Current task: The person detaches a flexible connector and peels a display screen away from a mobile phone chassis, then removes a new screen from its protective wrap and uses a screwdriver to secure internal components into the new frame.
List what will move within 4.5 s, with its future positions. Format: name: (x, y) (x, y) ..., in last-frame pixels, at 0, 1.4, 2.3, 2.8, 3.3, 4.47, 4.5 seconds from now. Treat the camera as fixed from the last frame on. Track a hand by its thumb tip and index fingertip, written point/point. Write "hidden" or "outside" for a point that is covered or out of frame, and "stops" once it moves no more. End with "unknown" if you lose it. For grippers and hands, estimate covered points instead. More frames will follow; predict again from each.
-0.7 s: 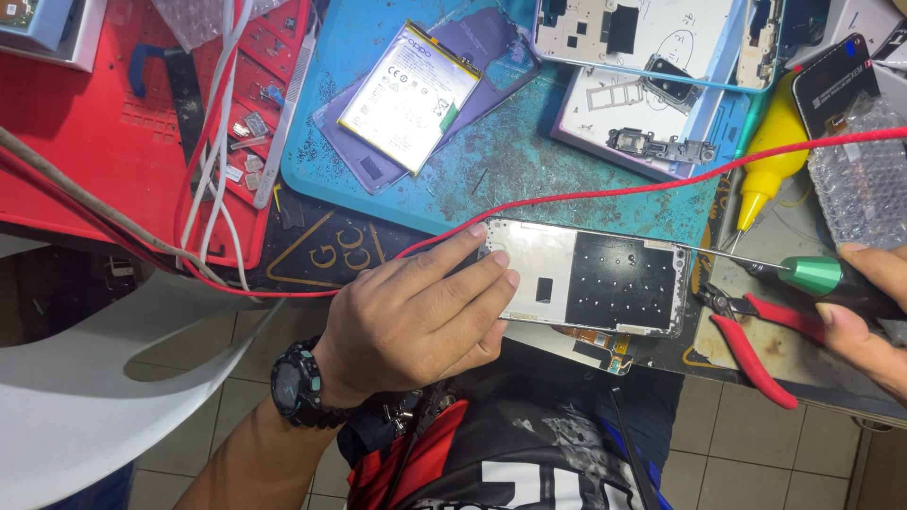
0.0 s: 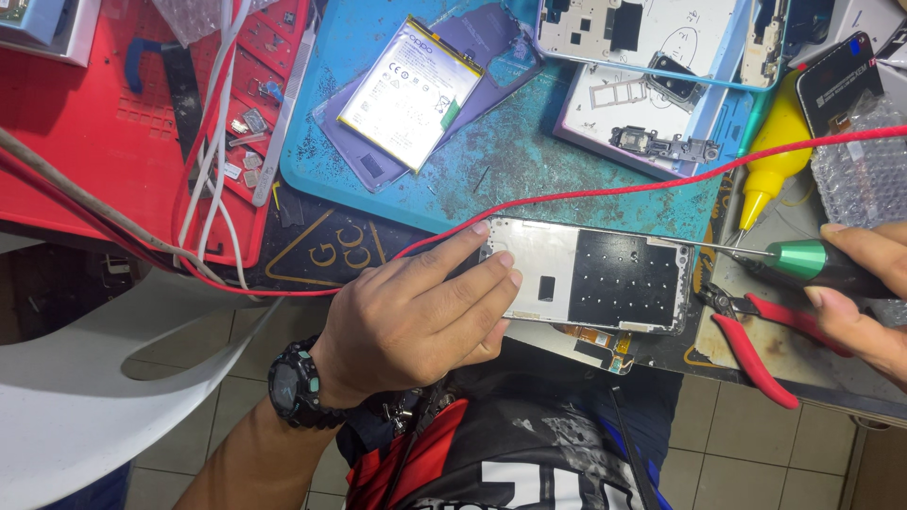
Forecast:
green and black screwdriver: (798, 259) (744, 235) (706, 226) (699, 223) (698, 237) (653, 225) (653, 225)
left hand: (497, 312)/(510, 280) (496, 311)/(506, 276) (495, 311)/(506, 276) (495, 313)/(508, 276) (515, 321)/(532, 284) (514, 319)/(517, 294) (515, 320)/(516, 295)
right hand: (824, 311)/(825, 252) (770, 266)/(777, 205) (725, 258)/(738, 195) (725, 251)/(737, 193) (717, 265)/(733, 203) (680, 256)/(688, 196) (680, 255)/(689, 195)

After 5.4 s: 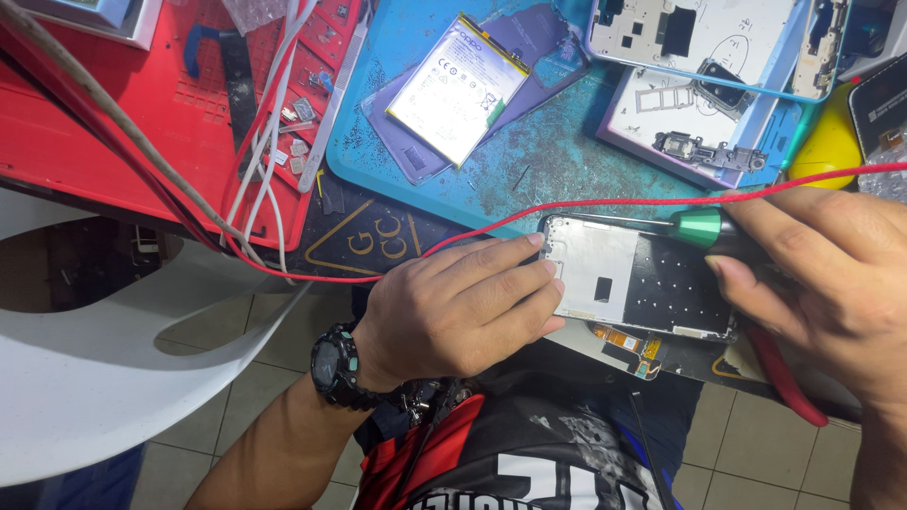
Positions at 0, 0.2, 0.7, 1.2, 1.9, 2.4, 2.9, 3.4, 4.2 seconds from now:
silver and black phone chassis: (639, 278) (638, 278) (640, 278) (648, 271) (648, 267) stops
green and black screwdriver: (697, 227) (692, 229) (684, 237) (680, 242) (677, 255) (675, 281) (674, 291) (669, 311) (707, 312)
left hand: (559, 319)/(552, 289) (558, 317)/(551, 290) (556, 323)/(547, 291) (568, 333)/(559, 202) (568, 331)/(556, 204) (567, 333)/(555, 207) (568, 332)/(556, 212) (567, 328)/(554, 210) (566, 328)/(561, 221)
right hand: (717, 254)/(732, 202) (716, 259)/(731, 207) (707, 270)/(720, 215) (704, 274)/(714, 215) (703, 288)/(713, 232) (696, 310)/(706, 258) (696, 319)/(705, 269) (697, 339)/(701, 287) (735, 334)/(742, 282)

